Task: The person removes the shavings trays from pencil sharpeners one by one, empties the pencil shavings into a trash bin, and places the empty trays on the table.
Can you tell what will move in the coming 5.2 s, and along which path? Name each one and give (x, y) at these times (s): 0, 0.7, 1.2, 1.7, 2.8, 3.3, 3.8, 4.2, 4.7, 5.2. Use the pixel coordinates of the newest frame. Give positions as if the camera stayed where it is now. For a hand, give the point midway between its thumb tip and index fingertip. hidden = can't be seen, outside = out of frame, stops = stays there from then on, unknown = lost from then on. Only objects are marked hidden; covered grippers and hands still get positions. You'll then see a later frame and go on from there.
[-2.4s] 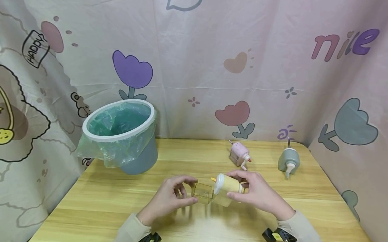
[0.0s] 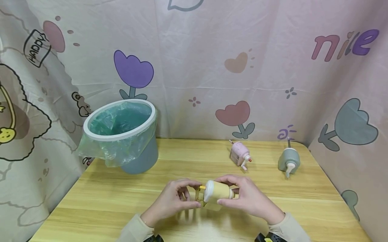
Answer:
left hand: (198, 198) (199, 200) (200, 202) (201, 203) (198, 200) (197, 200) (197, 200) (196, 195) (197, 186) (201, 172)
right hand: (212, 194) (210, 194) (209, 195) (208, 197) (213, 202) (214, 202) (213, 202) (216, 190) (232, 164) (238, 148)

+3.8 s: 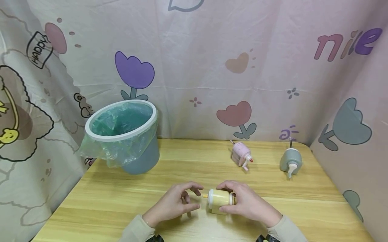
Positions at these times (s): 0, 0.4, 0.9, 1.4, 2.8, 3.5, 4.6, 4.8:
pink pencil sharpener: (241, 154) (241, 154) (241, 154) (241, 154) (243, 152) (251, 157) (246, 168) (245, 168)
clear brownish shavings tray: hidden hidden hidden hidden hidden (236, 160) (228, 170) (227, 171)
left hand: (198, 200) (197, 196) (198, 186) (202, 172) (208, 164) (210, 162) (222, 169) (223, 171)
right hand: (214, 203) (217, 190) (233, 165) (239, 149) (240, 148) (247, 154) (241, 164) (241, 165)

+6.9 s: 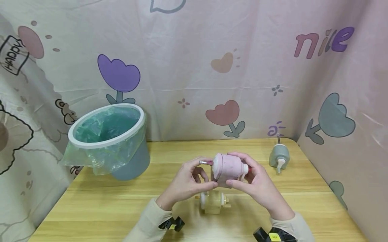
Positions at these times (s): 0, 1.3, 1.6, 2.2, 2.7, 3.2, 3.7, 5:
pink pencil sharpener: (228, 169) (227, 170) (227, 170) (229, 169) (232, 168) (233, 168) (233, 167) (239, 163)
left hand: (213, 176) (210, 176) (211, 176) (211, 175) (208, 173) (207, 173) (205, 172) (203, 170)
right hand: (225, 169) (224, 170) (225, 170) (227, 168) (229, 167) (230, 167) (232, 166) (236, 162)

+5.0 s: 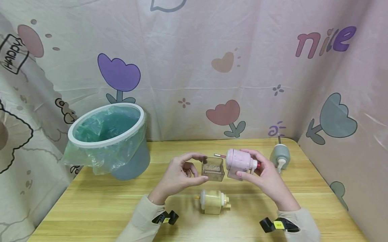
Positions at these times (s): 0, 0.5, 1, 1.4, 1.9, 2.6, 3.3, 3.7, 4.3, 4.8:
pink pencil sharpener: (239, 163) (242, 165) (243, 169) (242, 171) (242, 172) stops
clear brownish shavings tray: (213, 169) (213, 169) (214, 170) (213, 170) (213, 170) (213, 170) (206, 166) (195, 163) (171, 154) (150, 148)
left hand: (204, 171) (204, 171) (204, 171) (205, 171) (205, 172) (203, 171) (196, 168) (185, 165) (160, 158) (139, 153)
right hand: (236, 163) (238, 165) (240, 170) (239, 172) (240, 172) (240, 173) (244, 166) (238, 160) (209, 147) (178, 142)

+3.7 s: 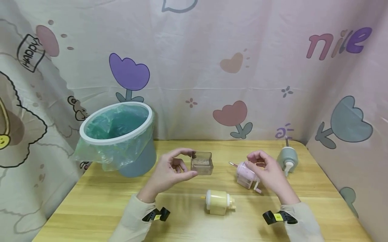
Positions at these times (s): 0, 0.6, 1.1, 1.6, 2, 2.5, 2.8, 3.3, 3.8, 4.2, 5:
clear brownish shavings tray: (202, 163) (178, 154) (158, 147) (138, 140) (117, 128) (110, 119) (110, 120) (114, 123) hidden hidden hidden
left hand: (192, 165) (167, 157) (147, 151) (126, 143) (104, 132) (97, 121) (101, 121) (108, 120) (109, 119) (109, 118) (116, 118)
right hand: (244, 161) (216, 148) (185, 142) (161, 138) (146, 134) (141, 126) (137, 129) stops

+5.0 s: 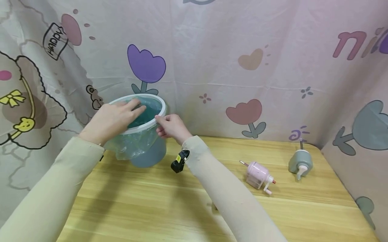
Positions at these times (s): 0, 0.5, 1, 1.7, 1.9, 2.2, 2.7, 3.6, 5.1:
clear brownish shavings tray: hidden hidden hidden (145, 106) (156, 109) (172, 117) (189, 134) (200, 148) (204, 154)
left hand: (132, 110) (127, 107) (126, 109) (136, 107) (146, 111) (162, 119) (180, 136) (192, 149) (196, 154)
right hand: (149, 122) (150, 123) (155, 124) (196, 134) (209, 136) (228, 139) (246, 149) (254, 165) (247, 171)

